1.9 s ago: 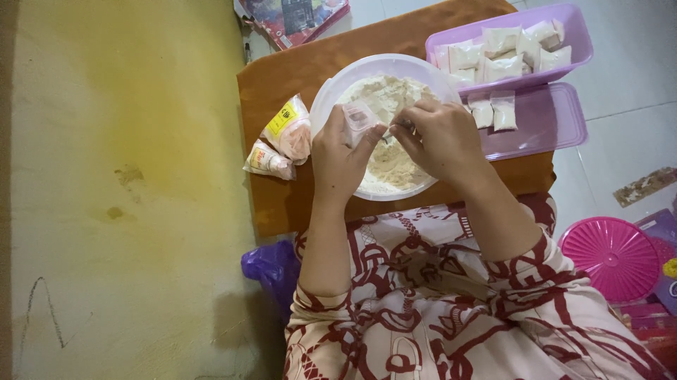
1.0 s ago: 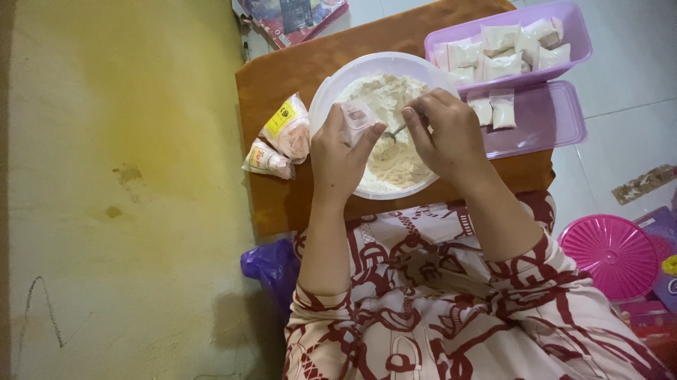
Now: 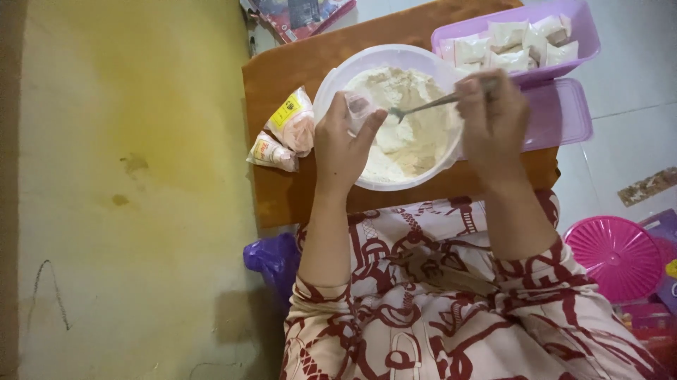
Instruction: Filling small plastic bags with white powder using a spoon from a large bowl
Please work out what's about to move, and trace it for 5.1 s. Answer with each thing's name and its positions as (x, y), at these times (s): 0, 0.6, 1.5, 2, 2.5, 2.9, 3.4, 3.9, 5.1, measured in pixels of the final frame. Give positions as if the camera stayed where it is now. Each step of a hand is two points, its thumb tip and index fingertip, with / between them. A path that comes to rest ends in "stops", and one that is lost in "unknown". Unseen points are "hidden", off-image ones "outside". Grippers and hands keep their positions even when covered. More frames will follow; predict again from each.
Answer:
small clear plastic bag: (358, 111) (361, 110) (368, 112) (381, 115) (374, 118) (357, 108) (350, 108) (356, 108) (357, 109)
long metal spoon: (437, 102) (493, 85) (503, 83) (507, 81) (423, 125) (453, 87) (405, 101) (405, 103) (403, 109)
left hand: (384, 111)/(361, 116) (387, 114)/(362, 114) (390, 119)/(363, 113) (401, 127)/(368, 102) (401, 120)/(365, 105) (380, 109)/(358, 97) (375, 102)/(358, 114) (387, 106)/(358, 118) (388, 107)/(360, 118)
right hand: (466, 85)/(461, 86) (541, 69)/(532, 74) (557, 73)/(549, 75) (578, 65)/(570, 66) (455, 137)/(459, 135) (494, 88)/(494, 88) (419, 95)/(417, 96) (419, 95)/(419, 97) (407, 110)/(405, 106)

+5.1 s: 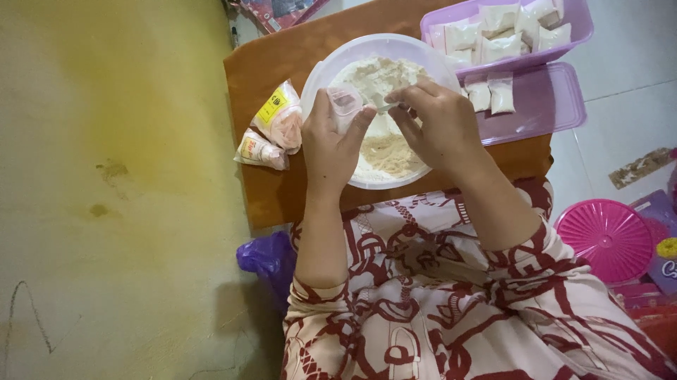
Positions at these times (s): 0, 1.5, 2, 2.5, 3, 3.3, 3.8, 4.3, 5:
small clear plastic bag: (345, 107) (346, 106) (341, 107) (358, 104) (367, 110) (364, 111) (340, 104) (345, 103) (346, 104)
long metal spoon: (394, 104) (397, 107) (408, 86) (477, 62) (448, 97) (418, 118) (415, 85) (399, 93) (397, 93)
left hand: (377, 104)/(349, 116) (378, 105)/(350, 116) (371, 107)/(346, 111) (384, 114)/(352, 108) (392, 122)/(359, 101) (388, 114)/(356, 110) (351, 100)/(346, 90) (378, 111)/(347, 102) (374, 109)/(349, 106)
right hand: (397, 106)/(396, 101) (395, 109)/(395, 100) (427, 86)/(434, 78) (531, 55)/(532, 51) (491, 82)/(496, 91) (454, 124)/(460, 130) (444, 69)/(445, 64) (414, 81)/(416, 77) (409, 84)/(416, 78)

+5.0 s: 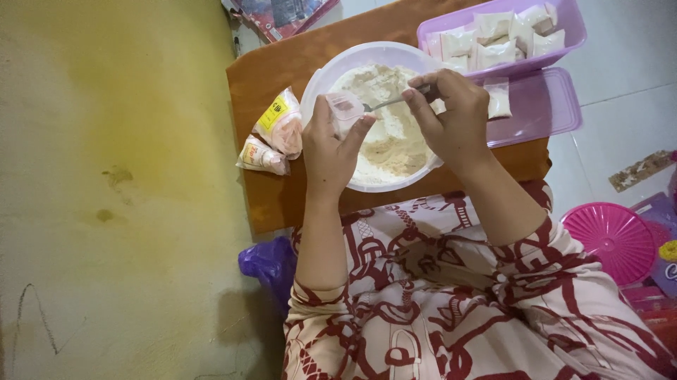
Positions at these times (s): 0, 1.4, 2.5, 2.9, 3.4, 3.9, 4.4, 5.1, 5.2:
small clear plastic bag: (345, 111) (335, 114) (362, 116) (364, 119) (354, 111) stops
long metal spoon: (395, 100) (391, 104) (469, 60) (440, 105) (454, 74) (397, 100) (400, 106) (393, 113) (395, 111)
left hand: (372, 116)/(348, 113) (363, 115)/(342, 108) (385, 126)/(352, 111) (387, 129)/(354, 108) (364, 115)/(348, 105) (374, 118)/(351, 118) (378, 121)/(353, 120) (381, 117)/(353, 126) (380, 116)/(352, 127)
right hand: (407, 92)/(413, 86) (401, 99)/(409, 90) (533, 41)/(536, 40) (481, 83)/(489, 90) (519, 56)/(518, 61) (418, 80)/(417, 81) (415, 87)/(414, 86) (391, 115)/(392, 108) (395, 111)/(393, 107)

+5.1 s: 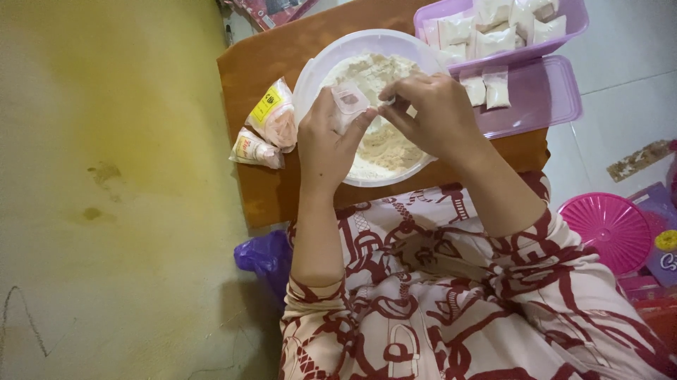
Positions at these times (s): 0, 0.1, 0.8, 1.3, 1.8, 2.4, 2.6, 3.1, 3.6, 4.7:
small clear plastic bag: (349, 104) (349, 103) (326, 99) (321, 102) (323, 103) (327, 102) (349, 104) (362, 109) (355, 105) (334, 102)
long metal spoon: (388, 102) (390, 100) (387, 103) (384, 102) (386, 96) (414, 71) (458, 47) (467, 63) (421, 104) (389, 89)
left hand: (375, 105)/(346, 116) (374, 105)/(346, 117) (351, 102)/(334, 88) (350, 103)/(332, 92) (352, 102)/(332, 90) (354, 102)/(336, 97) (371, 110)/(342, 102) (383, 118)/(350, 96) (376, 111)/(348, 104) (362, 103)/(340, 102)
right hand: (386, 104)/(386, 97) (389, 99)/(388, 95) (397, 90)/(405, 88) (395, 92)/(398, 88) (398, 89)/(400, 86) (451, 61)/(453, 56) (516, 31)/(518, 29) (519, 35)/(524, 32) (482, 93)/(479, 122) (405, 80)/(411, 77)

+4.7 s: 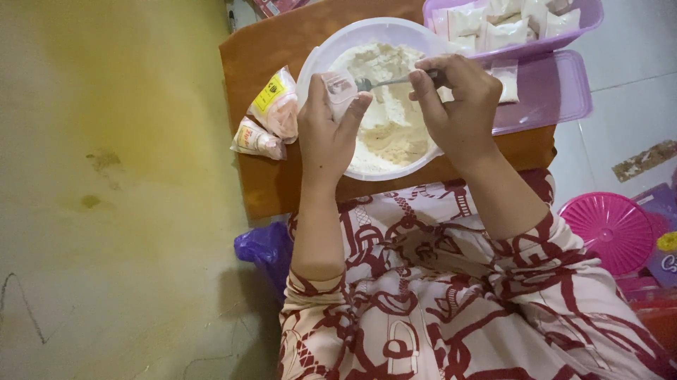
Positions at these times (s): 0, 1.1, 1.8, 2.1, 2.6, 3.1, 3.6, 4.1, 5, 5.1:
small clear plastic bag: (338, 93) (335, 92) (336, 92) (335, 92) (338, 94) (363, 99) (362, 94) (353, 93) stops
long metal spoon: (396, 80) (394, 91) (395, 86) (398, 84) (416, 62) (467, 58) (455, 66) (418, 66) (397, 82) (398, 84)
left hand: (368, 95)/(344, 93) (366, 95)/(344, 89) (364, 93)/(341, 93) (364, 93)/(341, 93) (367, 96)/(339, 98) (387, 108)/(349, 90) (382, 102)/(350, 89) (376, 99)/(347, 96) (381, 96)/(349, 98) (382, 98)/(349, 103)
right hand: (413, 71)/(419, 68) (405, 80)/(412, 80) (404, 77)/(412, 77) (410, 75)/(414, 76) (454, 50)/(462, 44) (522, 42)/(539, 32) (527, 60)/(529, 72) (454, 50)/(455, 43) (417, 63)/(418, 63) (417, 65)/(420, 64)

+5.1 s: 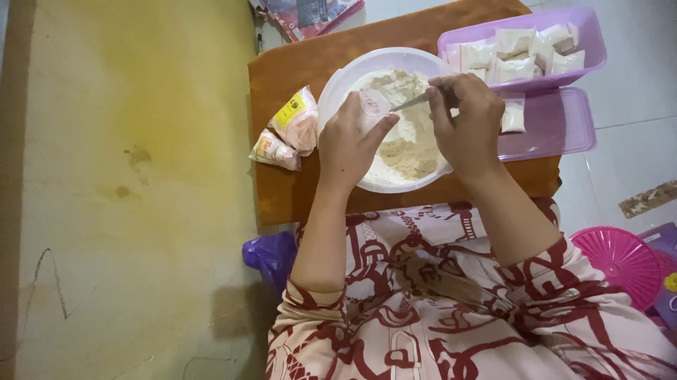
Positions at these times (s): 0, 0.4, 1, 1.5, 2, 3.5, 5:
small clear plastic bag: (373, 109) (372, 108) (363, 111) (360, 109) (361, 111) (380, 112) (363, 108)
long metal spoon: (414, 101) (413, 100) (417, 98) (413, 98) (413, 109) (482, 74) (407, 105)
left hand: (398, 113)/(367, 117) (397, 112)/(367, 119) (393, 114)/(364, 122) (386, 114)/(364, 115) (387, 114)/(364, 116) (400, 127)/(363, 100) (388, 113)/(367, 111)
right hand: (432, 86)/(434, 85) (431, 84)/(433, 83) (442, 80)/(443, 80) (434, 87)/(440, 90) (421, 98)/(431, 98) (548, 57)/(564, 55) (433, 92)/(435, 91)

